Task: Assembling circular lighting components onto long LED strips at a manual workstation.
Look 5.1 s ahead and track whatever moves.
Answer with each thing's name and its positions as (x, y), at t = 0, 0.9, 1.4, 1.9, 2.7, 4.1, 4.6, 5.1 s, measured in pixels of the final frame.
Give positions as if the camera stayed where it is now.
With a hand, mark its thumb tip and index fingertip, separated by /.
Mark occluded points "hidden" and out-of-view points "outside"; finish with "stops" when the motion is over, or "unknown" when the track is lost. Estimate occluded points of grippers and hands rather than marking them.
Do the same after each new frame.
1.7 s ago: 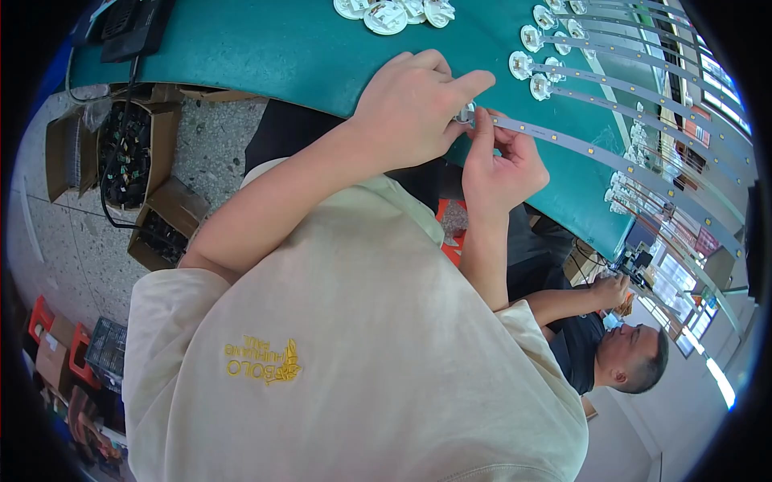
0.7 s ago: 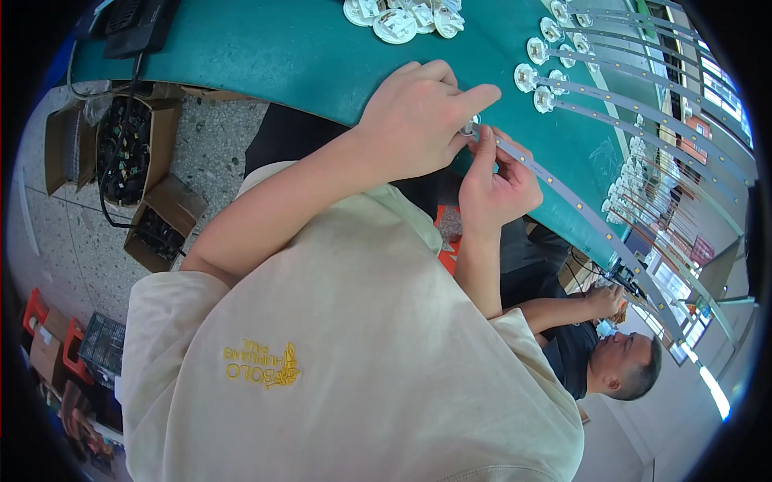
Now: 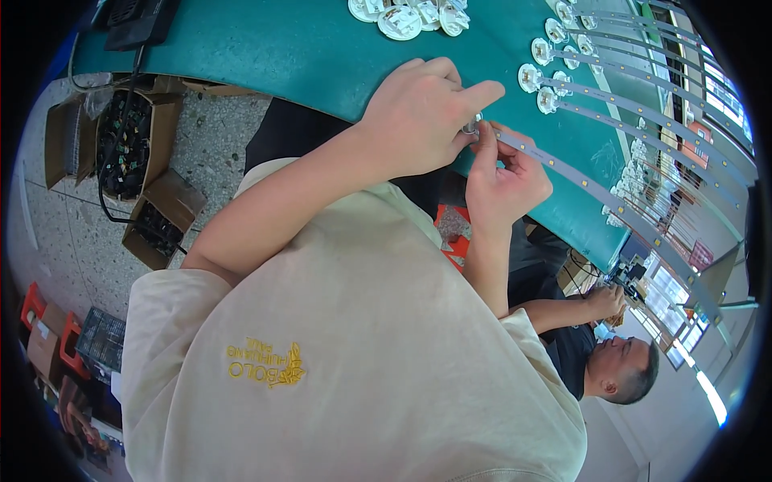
LED strip with round white base: (594, 189) (619, 229) (637, 260) (663, 157) (650, 118) hidden hidden hidden
LED strip with round white base: hidden hidden hidden hidden hidden (623, 155) (593, 195) (593, 185)
left hand: (464, 128)/(491, 100) (476, 160)/(503, 115) (510, 192)/(523, 148) (448, 115)/(450, 103) (449, 107)/(449, 100) (470, 147)/(490, 101) (461, 126)/(481, 111) (456, 118)/(470, 99)
right hand: (485, 124)/(491, 122) (519, 149)/(526, 144) (573, 184)/(575, 179) (595, 102)/(596, 106) (613, 145)/(605, 148) (523, 126)/(526, 117) (507, 136)/(510, 129) (497, 117)/(501, 113)

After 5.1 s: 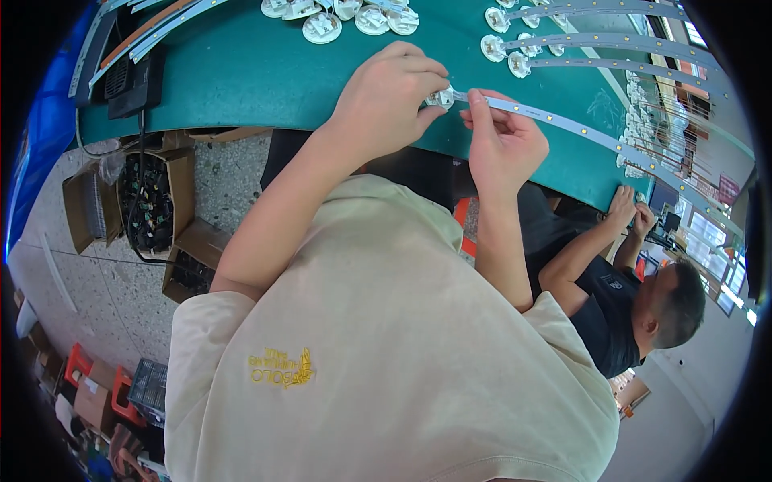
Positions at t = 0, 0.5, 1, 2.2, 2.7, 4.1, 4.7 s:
LED strip with round white base: (585, 131) (578, 130) (580, 128) (581, 60) (584, 61) (587, 119) (592, 109)
left hand: (435, 106)/(442, 85) (435, 108)/(452, 74) (437, 107)/(457, 66) (439, 100)/(441, 78) (438, 101)/(434, 93) (445, 105)/(452, 71) (444, 105)/(451, 68)

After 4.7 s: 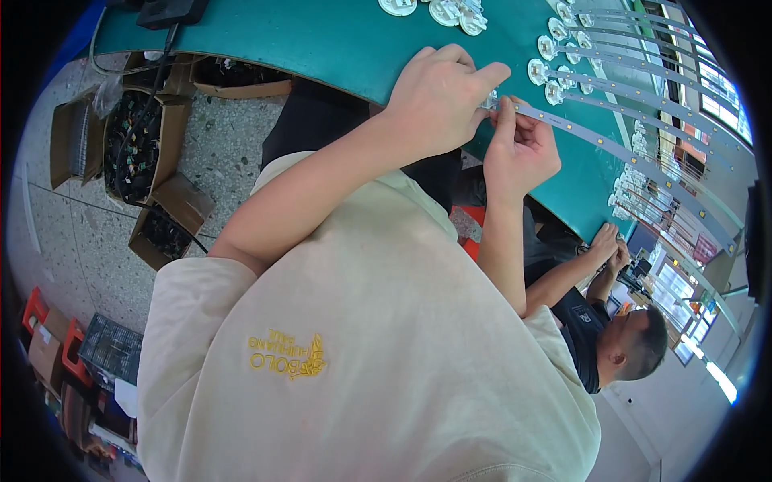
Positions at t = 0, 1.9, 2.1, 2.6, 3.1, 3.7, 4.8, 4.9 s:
LED strip with round white base: (615, 149) (666, 223) (661, 234) (668, 226) hidden hidden (687, 223) (655, 181)
left hand: (481, 110)/(501, 79) (534, 243)/(546, 173) (523, 244)/(537, 172) (520, 240)/(540, 174) (655, 218)/(685, 174) unknown
right hand: (504, 100)/(511, 97) (597, 201)/(607, 184) (586, 201)/(592, 186) (577, 195)/(584, 183) (706, 221)/(707, 192) (727, 223)/(740, 202) (640, 166)/(640, 160) (604, 139)/(606, 135)

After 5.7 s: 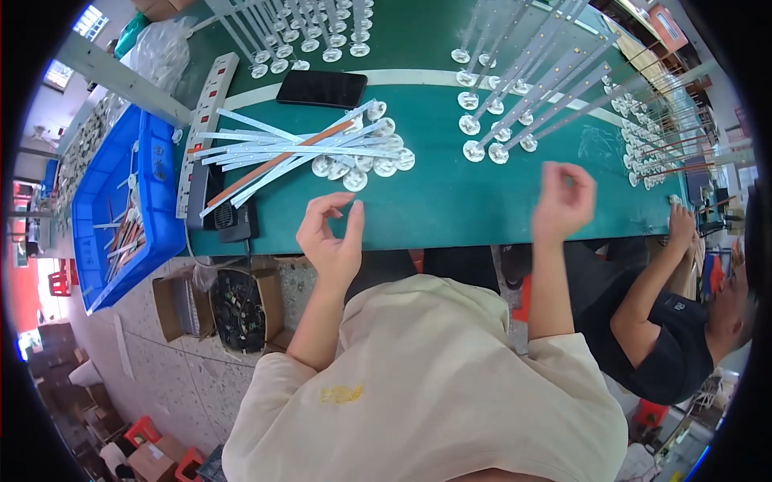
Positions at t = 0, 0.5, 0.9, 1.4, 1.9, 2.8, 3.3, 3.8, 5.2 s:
LED strip with round white base: hidden hidden hidden (409, 83) (590, 187) (591, 197) (585, 207) (580, 191) (580, 191)
left hand: (358, 205)/(349, 200) (345, 229)/(337, 225) (343, 211)/(339, 209) (410, 210)/(389, 186) (480, 220)/(477, 202) (510, 219)/(496, 186) (488, 219)/(501, 189) (483, 223)/(499, 197) (489, 219)/(491, 205)
right hand: (541, 163)/(552, 161) (328, 130)/(326, 123) (346, 150)/(340, 141) (407, 152)/(413, 144) (528, 197)/(534, 191) (522, 201)/(527, 197) (519, 210)/(522, 205) (510, 205)/(515, 200) (511, 205)/(514, 201)

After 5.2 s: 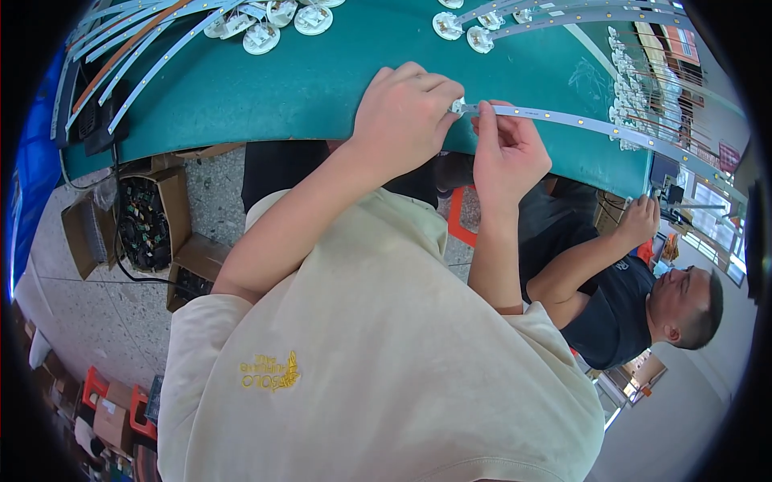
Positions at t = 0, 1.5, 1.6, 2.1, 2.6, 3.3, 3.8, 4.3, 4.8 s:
LED strip with round white base: (581, 122) (571, 123) (570, 135) (563, 141) (566, 126) (564, 146) (562, 128) (571, 136) (680, 175)
left hand: (448, 116)/(456, 99) (448, 119)/(468, 82) (448, 119)/(466, 83) (449, 121)/(468, 80) (449, 120)/(468, 81) (449, 117)/(465, 83) (450, 120)/(467, 80) (459, 122)/(470, 85) (533, 199)/(535, 138)
right hand: (484, 106)/(488, 103) (479, 107)/(486, 102) (473, 108)/(481, 103) (474, 108)/(482, 103) (474, 106)/(481, 103) (472, 106)/(479, 103) (473, 106)/(480, 101) (484, 110)/(494, 104) (573, 155)/(580, 145)

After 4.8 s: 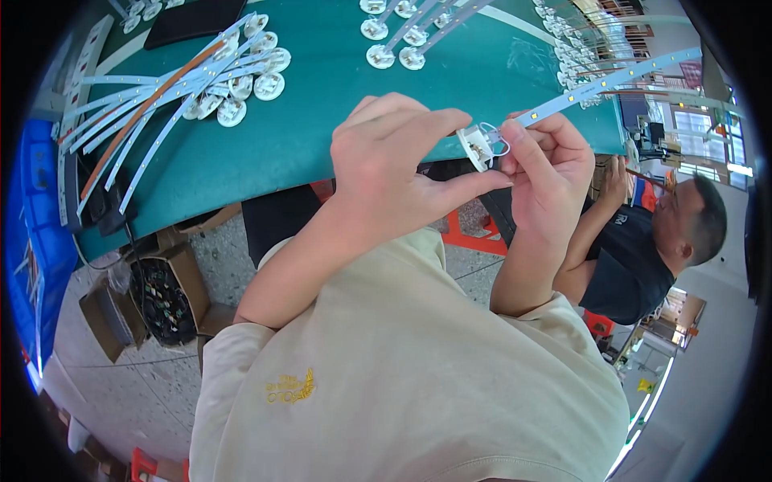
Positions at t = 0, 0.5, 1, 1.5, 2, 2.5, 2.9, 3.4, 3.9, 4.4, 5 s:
LED strip with round white base: (579, 93) (606, 89) outside outside hidden hidden hidden hidden hidden hidden hidden
LED strip with round white base: hidden hidden hidden hidden (194, 103) outside (532, 133) (510, 78) (516, 85) (496, 69) (496, 74)
left hand: (488, 178)/(466, 125) (471, 170)/(453, 115) (312, 118)/(300, 111) (312, 128)/(303, 122) (274, 145)/(266, 145) (346, 121)/(316, 80) (397, 142)/(395, 116) (396, 133)/(415, 94) (395, 134)/(414, 95) (398, 130)/(412, 98) (397, 128)/(409, 96)
right hand: (506, 126)/(511, 115) (503, 107)/(507, 101) (450, 37)/(456, 39) (405, 91)/(421, 89) (276, 47)/(266, 45) (348, 85)/(351, 77) (421, 123)/(422, 116) (429, 112)/(431, 105) (424, 117)/(426, 109) stops

